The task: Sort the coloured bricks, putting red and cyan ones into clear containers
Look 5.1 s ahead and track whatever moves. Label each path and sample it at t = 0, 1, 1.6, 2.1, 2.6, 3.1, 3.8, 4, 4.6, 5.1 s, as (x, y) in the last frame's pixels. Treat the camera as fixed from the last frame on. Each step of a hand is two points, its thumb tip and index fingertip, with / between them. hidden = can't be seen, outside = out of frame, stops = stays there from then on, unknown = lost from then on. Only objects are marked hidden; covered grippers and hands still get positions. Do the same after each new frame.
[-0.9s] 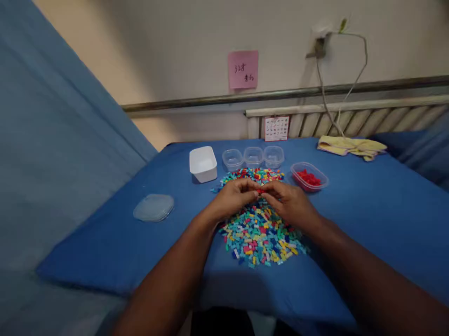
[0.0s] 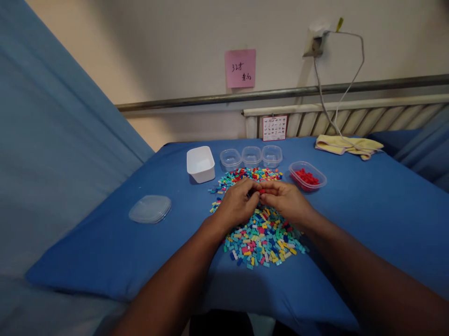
left hand: (257, 194)/(261, 194) (259, 195)/(261, 194) (263, 191)/(270, 184) (240, 181)/(243, 181) (255, 196)/(259, 193) (249, 197)/(251, 199) (242, 186)/(245, 186) (240, 186)/(241, 186) (238, 189)/(239, 189) (232, 192)/(237, 194)
right hand: (257, 197)/(254, 188) (255, 194)/(251, 193) (267, 181)/(265, 182) (299, 170)/(296, 162) (262, 190)/(259, 190) (266, 190)/(259, 191) (268, 193)/(260, 193) (266, 190)/(261, 190) (267, 196)/(264, 198) (268, 198)/(266, 198)

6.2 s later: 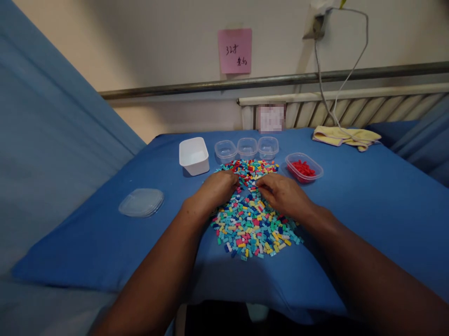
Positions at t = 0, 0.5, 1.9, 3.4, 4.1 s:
left hand: (234, 187)/(236, 190) (235, 187)/(238, 189) (257, 181)/(255, 178) (254, 182)/(259, 184) (260, 181)/(257, 182)
right hand: (261, 189)/(257, 188) (260, 190)/(256, 190) (253, 185)/(253, 182) (253, 184)/(255, 179) (260, 182)/(256, 179)

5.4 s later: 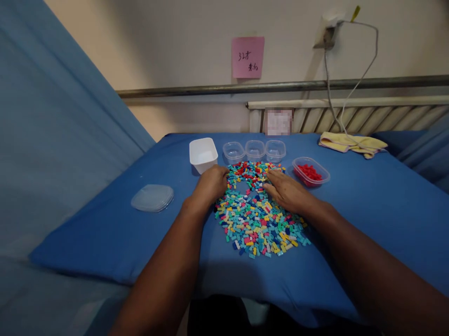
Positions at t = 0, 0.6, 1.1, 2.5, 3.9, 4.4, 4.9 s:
left hand: (226, 176)/(232, 175) (250, 180)/(252, 177) (246, 187)/(248, 176) unknown
right hand: (263, 187)/(261, 183) (254, 187)/(251, 182) (249, 197)/(245, 181) (260, 221)/(250, 202) (250, 229)/(243, 203) (252, 227)/(244, 207) unknown

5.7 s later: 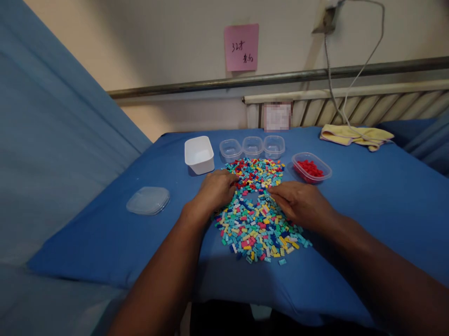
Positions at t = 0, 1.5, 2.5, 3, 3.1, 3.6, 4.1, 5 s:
small red brick: hidden hidden (231, 181) (263, 188) (266, 190) (264, 190) (270, 182) hidden
right hand: (273, 196)/(270, 198) (272, 201)/(267, 202) (272, 202)/(267, 204) (267, 199)/(259, 183) (268, 196)/(262, 188) (268, 194)/(267, 192) (266, 187)/(267, 184) (282, 179)/(270, 175)

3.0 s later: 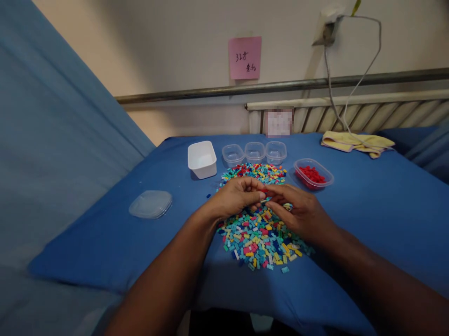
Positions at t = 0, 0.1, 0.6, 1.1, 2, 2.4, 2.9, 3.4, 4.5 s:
left hand: (270, 197)/(266, 194) (273, 197)/(268, 194) (269, 191)/(267, 187) (271, 191)/(271, 188) (246, 189)/(251, 188) (238, 189)/(244, 189) (239, 192)/(246, 190) (237, 189)/(238, 191) (248, 184)/(252, 185)
right hand: (270, 204)/(262, 189) (271, 202)/(265, 194) (271, 200)/(270, 197) (270, 193)/(270, 189) (285, 185)/(273, 180) (266, 204)/(262, 202) (267, 206)/(268, 209) (269, 203)/(267, 204) (306, 172)/(301, 167)

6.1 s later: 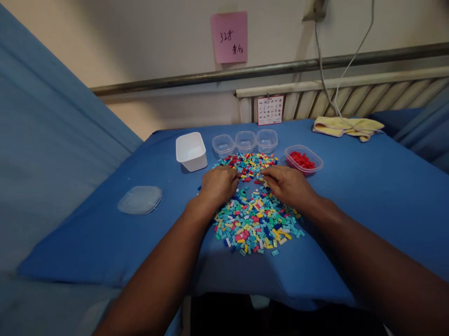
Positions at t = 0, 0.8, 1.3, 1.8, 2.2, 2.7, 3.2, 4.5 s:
right hand: (265, 177)/(259, 175) (259, 183)/(257, 187) (258, 178)/(254, 178) (256, 176)/(250, 173) (255, 179)/(252, 174) (297, 157)/(293, 154) (283, 164)/(277, 164) (264, 180)/(255, 176)

